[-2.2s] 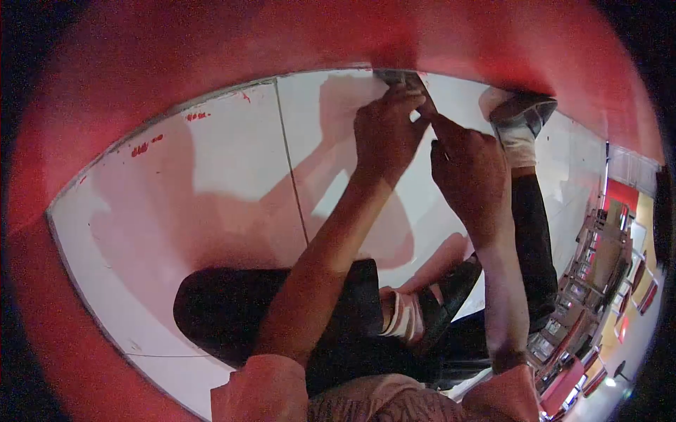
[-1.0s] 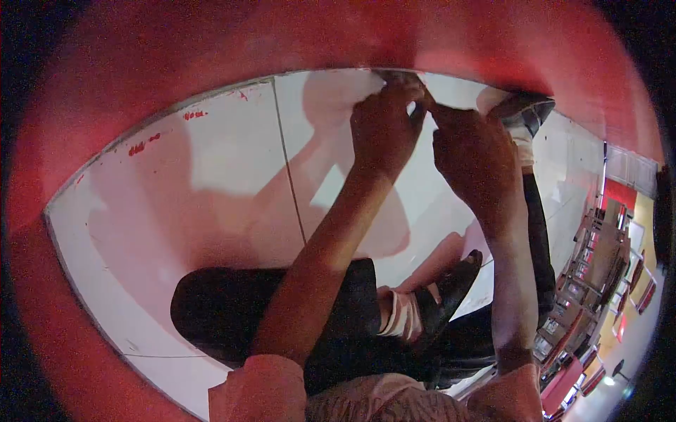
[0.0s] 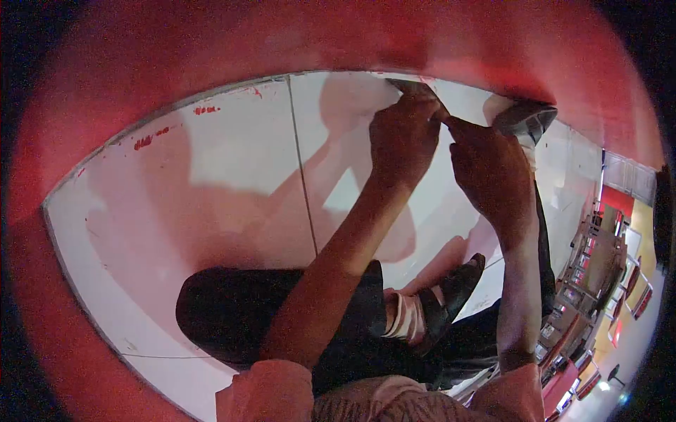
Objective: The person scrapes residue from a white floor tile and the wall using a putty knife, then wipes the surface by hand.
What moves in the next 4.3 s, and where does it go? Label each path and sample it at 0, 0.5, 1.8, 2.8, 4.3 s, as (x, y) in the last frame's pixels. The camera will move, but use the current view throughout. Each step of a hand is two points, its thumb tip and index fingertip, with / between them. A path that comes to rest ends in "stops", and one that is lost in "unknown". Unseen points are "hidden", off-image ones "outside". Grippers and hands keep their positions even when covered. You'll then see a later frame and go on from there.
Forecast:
metal putty knife with wooden handle: (443, 113) (436, 110) (433, 109) (427, 107) (470, 155)
left hand: (437, 115)/(436, 103) (435, 112)/(436, 98) (427, 113)/(428, 101) (417, 110)/(419, 100) (382, 113)/(357, 73)
right hand: (462, 148)/(446, 118) (456, 144)/(443, 114) (455, 146)/(441, 112) (445, 143)/(432, 111) (470, 186)/(475, 163)

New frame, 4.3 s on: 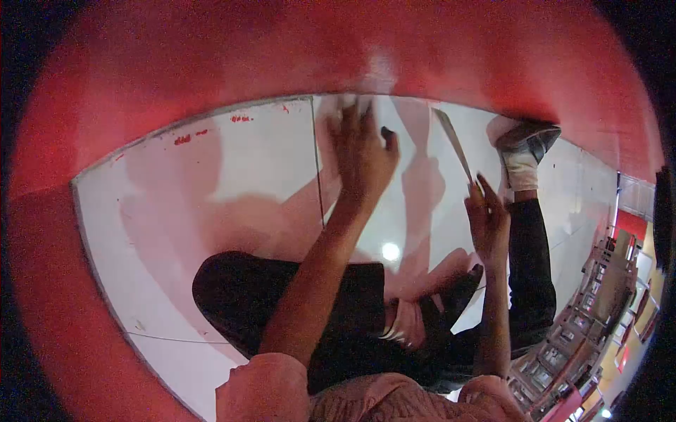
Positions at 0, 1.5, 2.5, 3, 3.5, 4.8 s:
metal putty knife with wooden handle: (466, 169) (546, 242) (501, 259) (504, 282) (506, 310) (472, 161)
left hand: (388, 131)/(368, 97) (449, 150)/(439, 126) (402, 245)/(397, 239) (382, 221)/(387, 214) (414, 239)/(414, 228) (462, 170)/(463, 155)
right hand: (466, 197)/(471, 176) (541, 263)/(542, 247) (492, 289)/(501, 266) (443, 305)/(445, 281) (496, 332)/(512, 312) (477, 179)/(473, 149)

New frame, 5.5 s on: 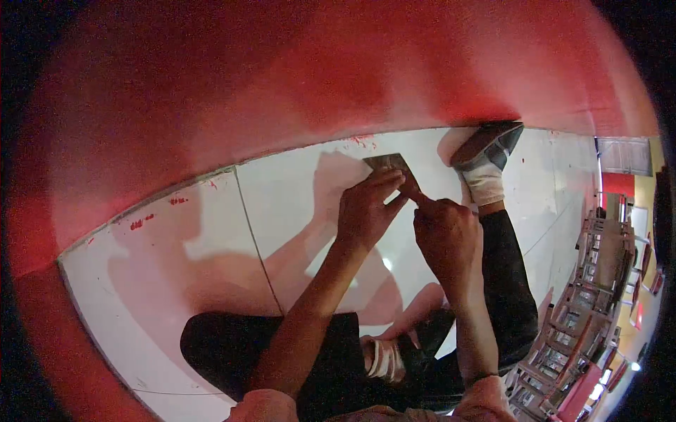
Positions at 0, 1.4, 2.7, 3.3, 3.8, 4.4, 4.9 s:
metal putty knife with wooden handle: (411, 190) (416, 178) (416, 180) (409, 196) (394, 187) (385, 182) (387, 182)
left hand: (402, 192)/(398, 176) (406, 184)/(406, 171) (409, 184)/(410, 169) (400, 194)/(399, 193) (382, 189)/(382, 177) (376, 186)/(379, 173) (374, 179)/(381, 166)
right hand: (422, 209)/(410, 186) (429, 200)/(413, 177) (432, 205)/(415, 185) (418, 217)/(413, 207) (407, 212)/(388, 187) (391, 210)/(382, 192) (393, 211)/(386, 192)

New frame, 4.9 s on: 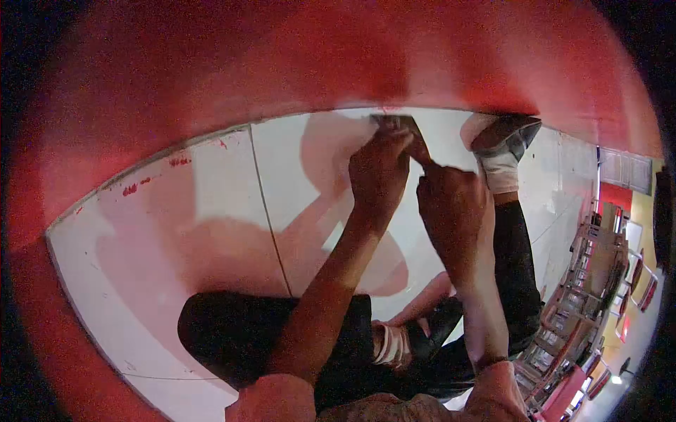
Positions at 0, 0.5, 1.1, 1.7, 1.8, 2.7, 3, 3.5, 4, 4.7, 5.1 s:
metal putty knife with wooden handle: (419, 152) (418, 161) (403, 150) (410, 153) (407, 150) (364, 168) (367, 171) (456, 261) (488, 261) (487, 256) (468, 163)
left hand: (402, 149)/(410, 136) (399, 155)/(407, 141) (387, 153)/(393, 138) (394, 149)/(399, 136) (392, 146)/(397, 133) (357, 169)/(359, 153) (361, 169)/(369, 150) (360, 133)/(299, 115) (409, 151)/(386, 123) (468, 188)/(464, 178) (428, 206)/(423, 205)
right hand: (429, 182)/(422, 162) (425, 186)/(415, 163) (415, 182)/(405, 161) (419, 178)/(413, 170) (417, 178)/(413, 171) (378, 206)/(374, 190) (371, 206)/(370, 187) (465, 282)/(467, 269) (490, 289)/(490, 273) (490, 286)/(491, 273) (473, 186)/(474, 186)

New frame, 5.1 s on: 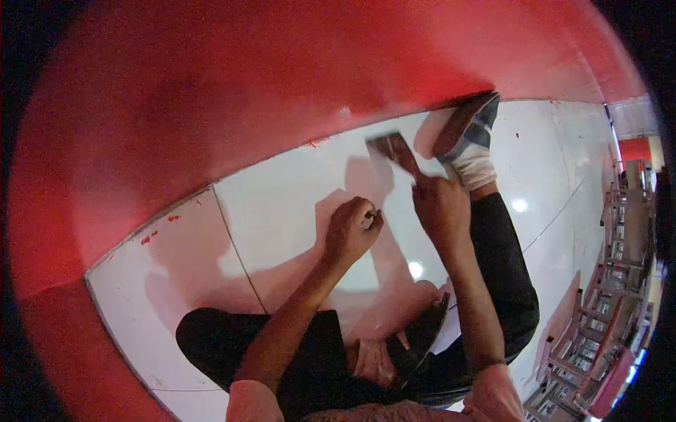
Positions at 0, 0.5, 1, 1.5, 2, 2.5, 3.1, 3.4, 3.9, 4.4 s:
metal putty knife with wooden handle: (408, 165) (402, 152) (404, 159) (399, 159) (436, 250) (492, 247) (389, 206) (362, 168) (352, 175) (349, 172)
left hand: (379, 218)/(370, 218) (384, 222)/(376, 219) (383, 221)/(374, 221) (385, 219)/(376, 220) (364, 198)/(358, 192) (448, 271)/(442, 265) (379, 214)/(380, 190) (362, 181)/(355, 160) (358, 185)/(345, 163) (356, 183)/(343, 165)
right hand: (418, 187)/(423, 186) (418, 173)/(421, 173) (413, 170)/(417, 170) (415, 177)/(417, 175) (449, 265)/(451, 257) (498, 278)/(507, 264) (400, 235)/(393, 208) (369, 191)/(355, 165) (357, 194)/(345, 177) (358, 191)/(341, 169)

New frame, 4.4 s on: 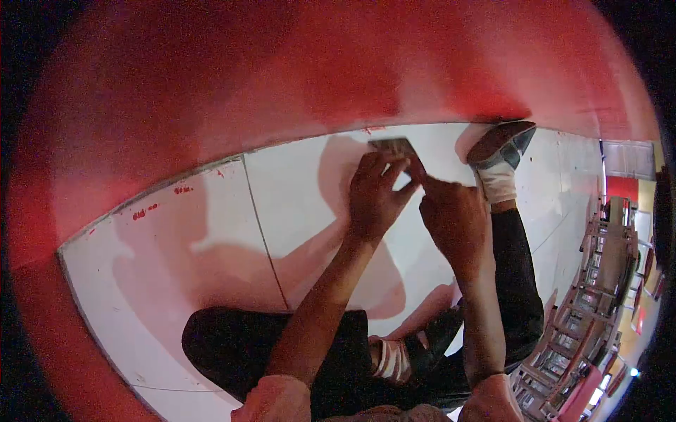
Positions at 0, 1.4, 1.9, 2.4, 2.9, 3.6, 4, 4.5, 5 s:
metal putty knife with wooden handle: (416, 171) (407, 165) (406, 163) (409, 159) (414, 163) (409, 159) (412, 164) (402, 160) (405, 159)
left hand: (411, 182)/(405, 161) (401, 172)/(397, 156) (401, 166)/(399, 150) (409, 168)/(405, 150) stops
right hand: (434, 194)/(417, 167) (420, 185)/(410, 167) (416, 188)/(401, 164) (419, 183)/(406, 163) (426, 185)/(414, 164) (417, 185)/(406, 160) (432, 186)/(427, 182) (413, 181)/(400, 165) (418, 181)/(403, 164)

